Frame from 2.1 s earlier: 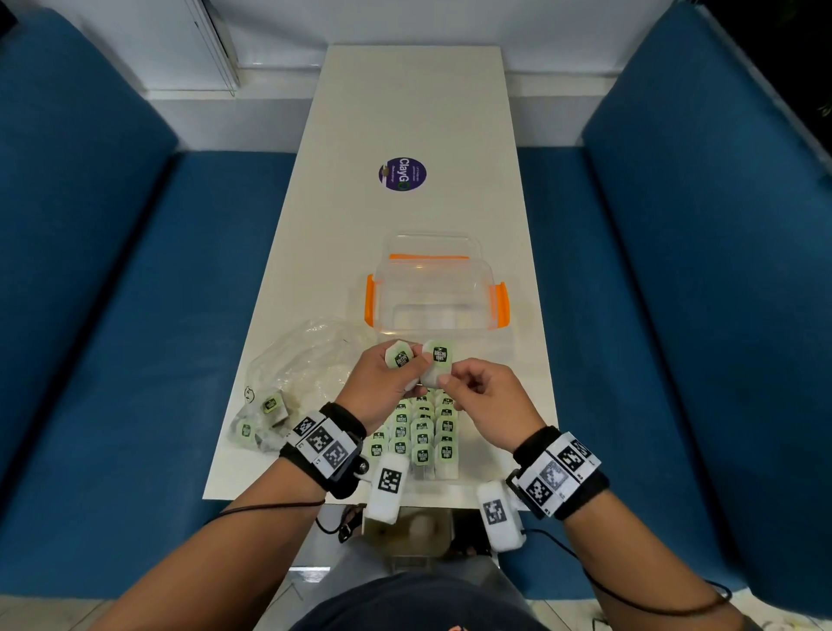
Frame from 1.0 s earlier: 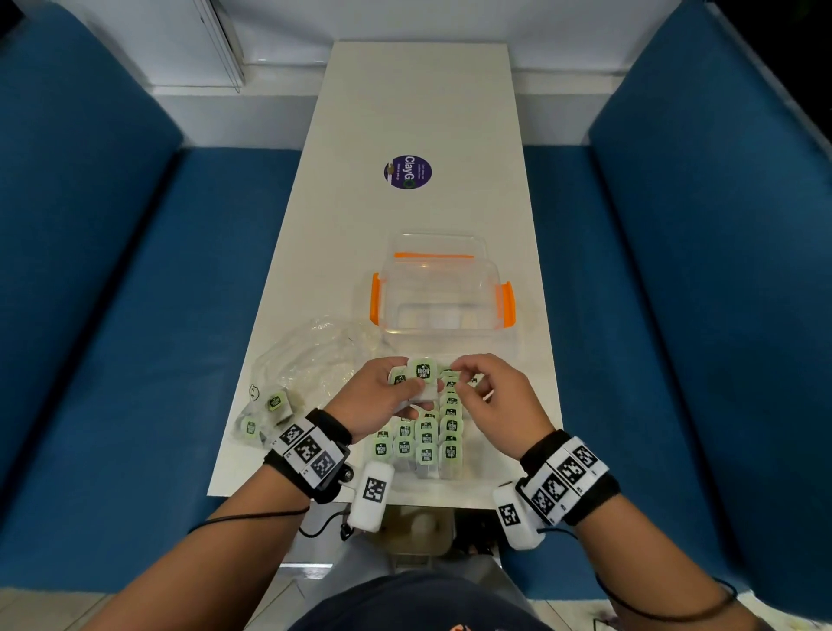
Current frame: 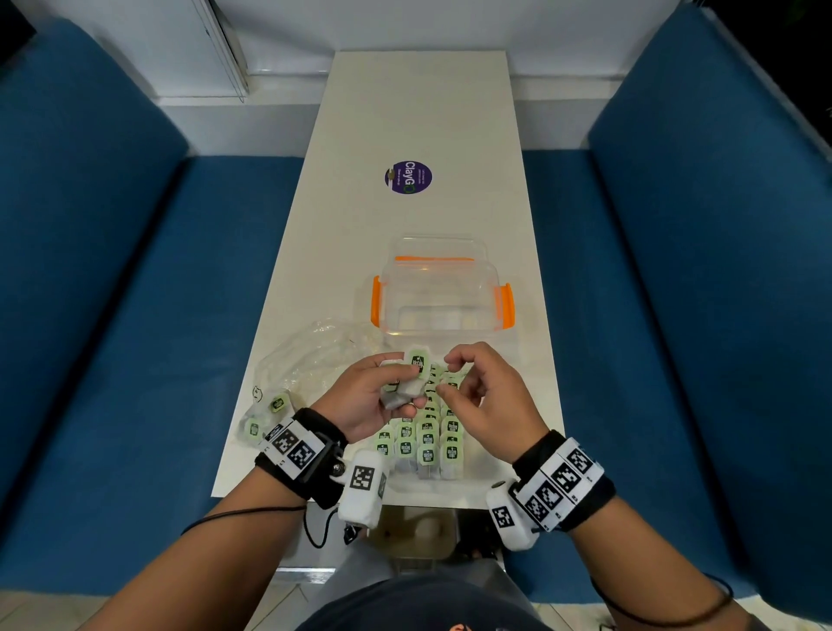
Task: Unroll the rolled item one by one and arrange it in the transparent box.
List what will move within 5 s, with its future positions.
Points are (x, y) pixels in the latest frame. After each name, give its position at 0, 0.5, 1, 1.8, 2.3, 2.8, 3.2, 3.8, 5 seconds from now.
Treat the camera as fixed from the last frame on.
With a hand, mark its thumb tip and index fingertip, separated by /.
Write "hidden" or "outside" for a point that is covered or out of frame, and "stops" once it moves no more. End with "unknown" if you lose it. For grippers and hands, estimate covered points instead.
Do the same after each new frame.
tea bag with green tag: (416, 368) (416, 363) (424, 362) (430, 356) (446, 367) (477, 368) (473, 421) hidden hidden
tea bag with green tag: (393, 388) (389, 364) (397, 371) (397, 360) (412, 367) (413, 374) (413, 393) (429, 386) (444, 383)
left hand: (422, 372)/(419, 372) (422, 372)/(425, 363) (431, 379)/(433, 360) (437, 370)/(432, 352) (445, 392)/(443, 361) (441, 392)/(443, 367) (423, 405)/(434, 381) (430, 391)/(433, 395) (444, 383)/(447, 383)
right hand: (443, 388)/(447, 366) (439, 385)/(437, 386) (440, 378)/(447, 380) (442, 380)/(439, 378) (450, 355)/(452, 371) (480, 370)/(494, 392) (483, 426)/(492, 437) (448, 388)/(447, 397) (449, 394)/(452, 402)

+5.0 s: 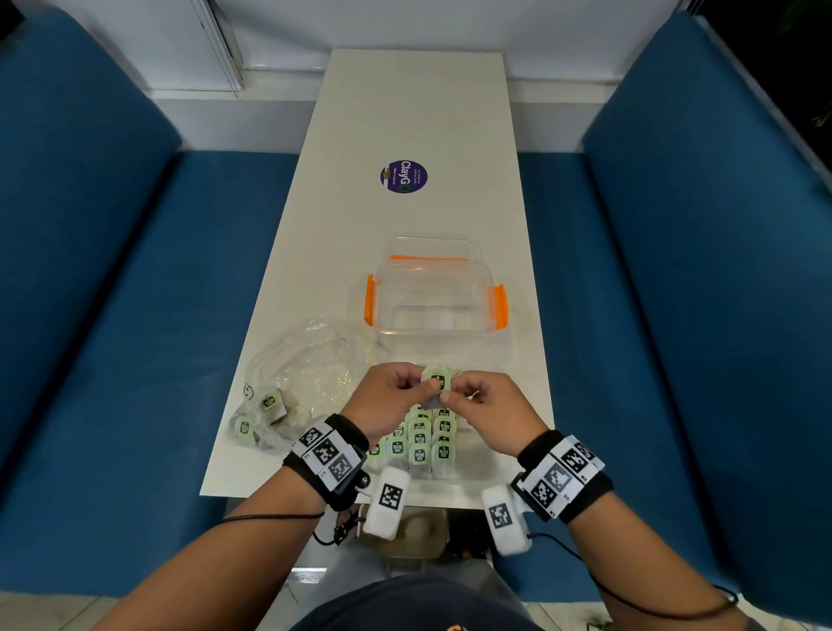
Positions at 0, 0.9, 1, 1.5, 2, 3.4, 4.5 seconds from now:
tea bag with green tag: (437, 383) (467, 408) (467, 403) hidden hidden hidden hidden
tea bag with green tag: hidden hidden hidden hidden (271, 398) (339, 385) (469, 424)
tea bag with green tag: hidden hidden hidden hidden hidden (316, 363) (403, 394)
left hand: (437, 383)/(440, 383) (339, 392)/(342, 385) (319, 393)/(323, 387) (252, 396)/(235, 413) (253, 402)/(246, 413) (337, 360)/(344, 363) (424, 414)/(425, 401)
right hand: (442, 394)/(444, 401) (475, 414)/(480, 418) (466, 403)/(478, 399) (308, 385)/(313, 376) (271, 404)/(284, 408) (345, 387)/(353, 385) (475, 437)/(484, 446)

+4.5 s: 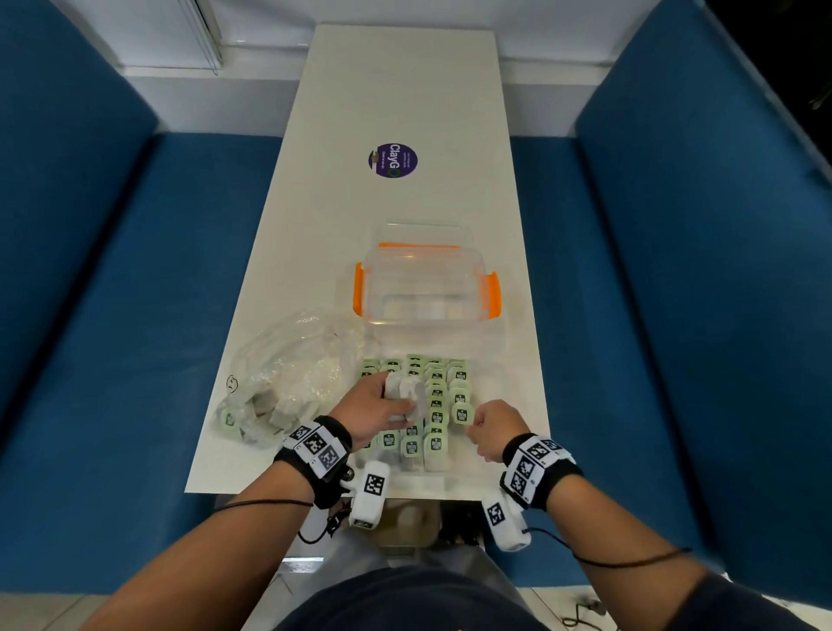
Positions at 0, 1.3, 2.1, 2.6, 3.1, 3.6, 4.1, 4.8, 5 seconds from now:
tea bag with green tag: (412, 393) (428, 383) (461, 414) stops
tea bag with green tag: hidden hidden (419, 387) (436, 382) (424, 361) (425, 356) (429, 359) (439, 341) (450, 339)
tea bag with green tag: (394, 386) hidden (397, 390) (402, 383) (399, 366) (393, 360) (398, 362) (397, 352) (397, 351)
left hand: (415, 406)/(417, 392) (426, 384)/(426, 392) (415, 406)/(415, 385) (425, 395)/(421, 376) (417, 367)/(421, 372) (416, 359)/(419, 362) (415, 362)/(424, 360) (429, 347)/(428, 355) (425, 350)/(427, 354)
right hand: (468, 429)/(477, 437) (438, 391)/(444, 388) (455, 426)/(470, 435) (438, 384)/(447, 398) (447, 378)/(439, 376) (423, 376)/(433, 364) (437, 363)/(434, 364) (444, 352)/(442, 359) (458, 350)/(454, 355)

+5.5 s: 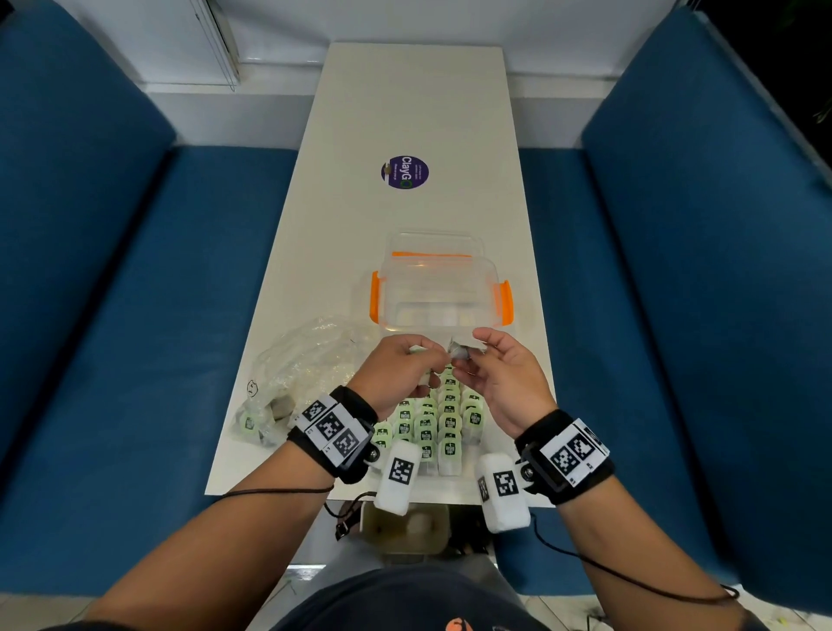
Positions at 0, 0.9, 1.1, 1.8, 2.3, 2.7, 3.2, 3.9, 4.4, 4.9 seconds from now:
tea bag with green tag: (462, 350) (460, 351) (459, 352) (471, 341) (467, 334) (464, 323) (454, 327) (452, 343) (461, 353) (476, 382)
tea bag with green tag: (420, 364) (425, 366) (424, 367) (428, 371) (426, 368) (432, 371) (420, 352) (425, 353) (431, 357) (436, 360)
left hand: (447, 358)/(447, 359) (447, 344)/(449, 350) (446, 345)/(449, 350) (449, 348)/(451, 353) (446, 343)/(455, 350) (453, 347)/(461, 355) (440, 367)/(445, 341) (448, 328)/(447, 341) (459, 338)/(457, 348) (462, 364)/(467, 366)
right hand: (472, 351)/(473, 335) (466, 359)/(456, 338) (461, 356)/(455, 341) (473, 342)/(459, 346) (466, 341)/(462, 327) (469, 335)/(472, 312) (462, 337)/(467, 314) (454, 353)/(459, 320) (463, 365)/(464, 358) (477, 388)/(487, 400)

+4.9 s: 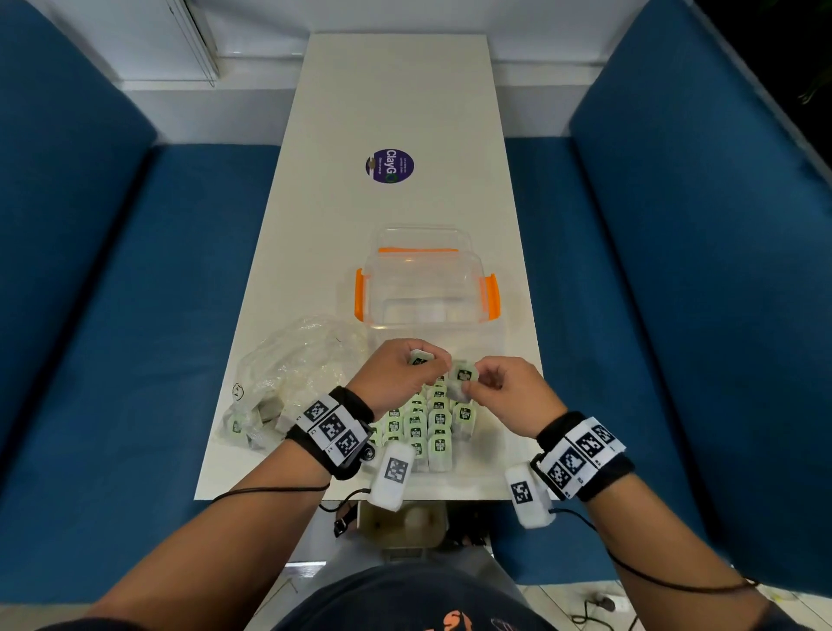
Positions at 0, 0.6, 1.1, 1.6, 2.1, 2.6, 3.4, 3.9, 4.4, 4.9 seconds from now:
tea bag with green tag: (462, 379) (462, 423) (462, 426) (462, 426) hidden hidden hidden hidden hidden hidden
tea bag with green tag: (420, 358) (415, 382) (434, 384) (442, 381) (466, 448) (438, 451) hidden hidden hidden hidden
tea bag with green tag: hidden hidden hidden hidden hidden hidden hidden (255, 379) (226, 364) (235, 335)
left hand: (447, 360)/(451, 363) (419, 389)/(425, 368) (433, 393)/(430, 370) (431, 388)/(430, 384) (390, 398)/(388, 394) (269, 408)/(268, 404) (248, 405)/(220, 406) (261, 390)/(242, 331) (235, 365)/(240, 329) (234, 341)/(227, 361)
right hand: (463, 385)/(473, 396) (475, 425)/(471, 427) (448, 371)/(443, 378) (441, 379)/(439, 364) (467, 446)/(464, 440) (440, 414)/(443, 401) (309, 404)/(307, 403) (246, 359)/(246, 344) (230, 349)/(232, 354) (251, 325)/(254, 326)

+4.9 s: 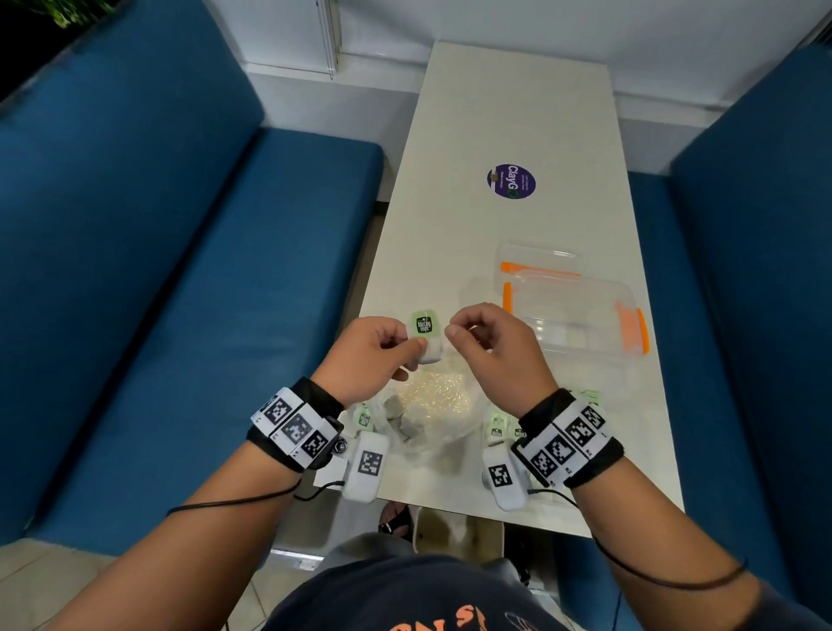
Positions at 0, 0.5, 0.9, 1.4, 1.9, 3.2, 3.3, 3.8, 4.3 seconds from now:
tea bag with green tag: (425, 333) (446, 330) (436, 331) (444, 329) (444, 323) (446, 347) (446, 346) (451, 339) (455, 346)
left hand: (423, 339)/(415, 358) (444, 338)/(437, 353) (438, 336)/(445, 329) (452, 345)/(456, 330) (449, 328)/(458, 321) (454, 355)/(461, 348) (452, 354)/(457, 346) (452, 346)/(454, 340) (449, 337)/(449, 349)
right hand: (450, 327)/(452, 328) (456, 343)/(453, 345) (459, 348)/(458, 360) (466, 346)/(463, 353) (461, 349)/(456, 355) (471, 345)/(463, 352) (470, 351)/(462, 360) (455, 374)/(458, 388) (457, 358)/(462, 373)

